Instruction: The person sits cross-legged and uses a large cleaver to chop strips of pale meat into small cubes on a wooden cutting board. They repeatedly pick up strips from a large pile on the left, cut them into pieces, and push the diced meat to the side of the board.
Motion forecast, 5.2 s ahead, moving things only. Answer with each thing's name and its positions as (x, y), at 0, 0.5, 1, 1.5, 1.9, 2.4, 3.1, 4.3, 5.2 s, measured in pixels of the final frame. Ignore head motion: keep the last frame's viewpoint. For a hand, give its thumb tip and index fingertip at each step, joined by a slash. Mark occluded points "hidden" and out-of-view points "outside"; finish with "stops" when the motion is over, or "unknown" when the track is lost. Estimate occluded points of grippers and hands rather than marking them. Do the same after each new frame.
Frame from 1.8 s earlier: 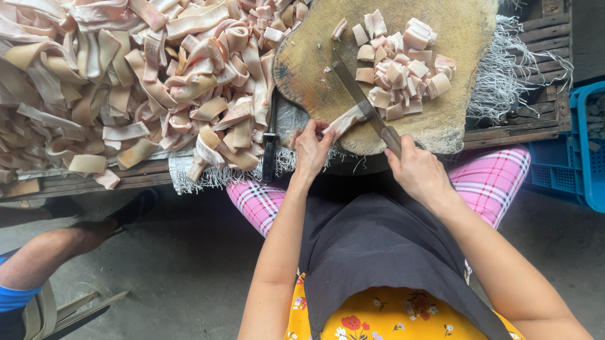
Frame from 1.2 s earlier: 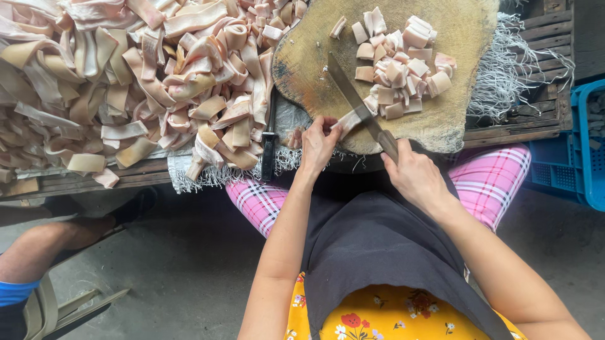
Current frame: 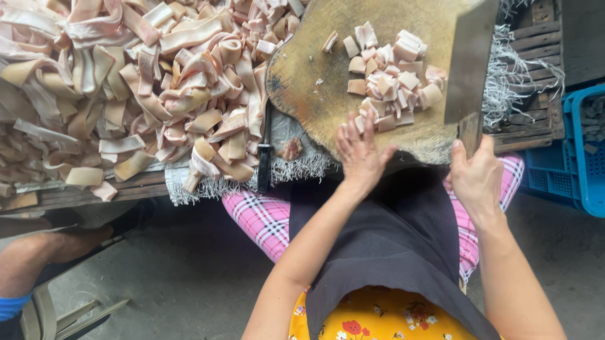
large cleaver: (470, 80) (422, 43) outside (421, 62) (401, 106) (400, 102) (400, 94) (436, 98) (428, 67)
heap of diced meat cubes: (391, 77) (379, 29) outside hidden hidden hidden hidden hidden hidden
short pale meat strip: hidden hidden hidden hidden hidden hidden (314, 109) (383, 123) (390, 121)
left hand: (395, 148)/(368, 113) (387, 73)/(382, 37) outside outside (228, 83)/(224, 86) (232, 138)/(227, 122) (290, 105)/(285, 97) (362, 128)/(357, 122) (364, 126)/(364, 120)
right hand: (456, 140)/(467, 142) (410, 108)/(424, 104) (391, 1)/(398, 1) (432, 125)/(441, 116) (416, 158)/(430, 140) (416, 157)/(436, 146) (414, 148)/(432, 143) (445, 155)/(460, 141) (432, 142)/(450, 130)

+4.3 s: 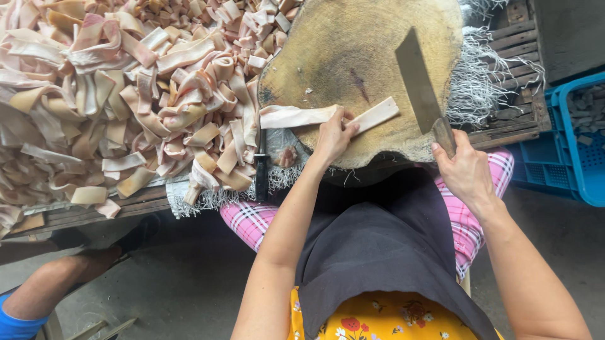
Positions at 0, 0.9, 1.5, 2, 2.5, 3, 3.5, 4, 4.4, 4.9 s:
large cleaver: (422, 92) (411, 62) (388, 79) (392, 70) (396, 78) (402, 99) (384, 65) (391, 60) (363, 97) (356, 108)
long pale meat strip: (299, 116) (299, 116) (299, 116) (299, 116) (299, 116) (352, 116) (339, 125) (334, 128) (334, 128) (338, 131)
left hand: (356, 125)/(351, 120) (358, 123)/(358, 118) (365, 123)/(362, 123) (362, 121)/(362, 116) (284, 108)/(269, 100) (331, 131)/(330, 132) (312, 137)/(308, 133) (313, 136)/(310, 135) (317, 137)/(314, 138) (321, 136)/(314, 140)
right hand: (434, 144)/(448, 130) (420, 131)/(435, 119) (406, 141)/(422, 131) (405, 144)/(421, 131) (411, 145)/(423, 135) (417, 150)/(430, 145) (396, 131)/(410, 120) (409, 121)/(424, 110) (391, 143)/(406, 138) (381, 153)/(396, 145)

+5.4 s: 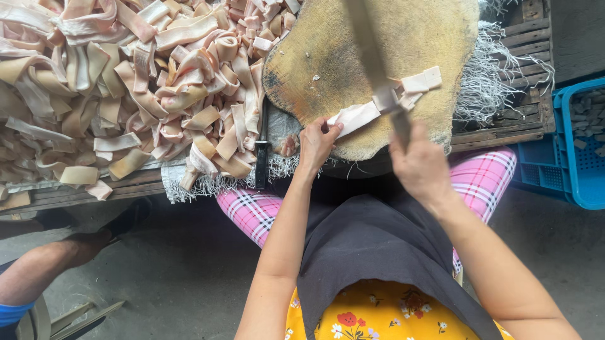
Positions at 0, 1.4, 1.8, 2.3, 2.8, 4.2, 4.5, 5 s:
large cleaver: (376, 66) (365, 94) (358, 90) (350, 67) (342, 112) (368, 101) (390, 63) (382, 66)
narrow pinkish meat strip: (238, 122) (238, 122) (238, 122) (238, 122) (242, 120) (354, 133) (355, 127) (356, 125)
left hand: (341, 124)/(333, 123) (348, 120)/(344, 120) (342, 122)/(333, 112) (349, 127)/(343, 115) (249, 136)/(232, 127) (337, 135)/(332, 135) (340, 132)/(336, 131) (343, 130)/(340, 127)
right hand: (390, 136)/(407, 128) (391, 146)/(403, 134) (385, 153)/(399, 146) (369, 117)/(377, 115) (372, 155)/(385, 147) (386, 142)/(402, 139) (401, 125)/(414, 114) (395, 131)/(407, 124)

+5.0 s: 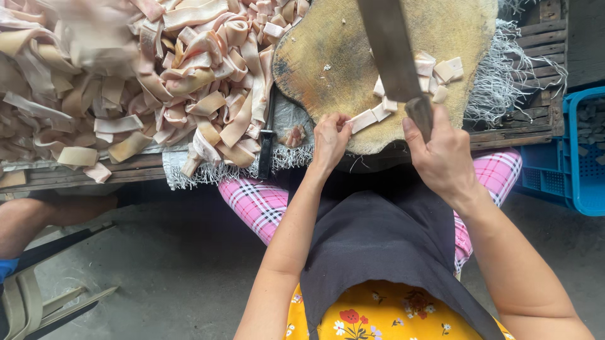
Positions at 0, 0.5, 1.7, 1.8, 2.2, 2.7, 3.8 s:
large cleaver: (395, 59) (376, 67) (401, 91) (400, 88) (400, 89) (406, 88) (397, 87)
long curved meat strip: hidden hidden (246, 65) (268, 65) (355, 93) (361, 109) (366, 108)
flat beige meat strip: hidden hidden hidden (291, 77) (294, 61) (289, 59) (305, 59)
left hand: (350, 125)/(347, 121) (337, 122)/(334, 112) (233, 57)/(248, 67) (256, 63)/(270, 68) (365, 118)/(367, 108) (326, 70)/(331, 64) (361, 97)/(365, 76)
right hand: (405, 126)/(417, 120) (393, 134)/(406, 128) (412, 137)/(430, 144) (410, 136)/(428, 142) (412, 135)/(428, 139) (416, 135)/(430, 139) (410, 132)/(425, 137)

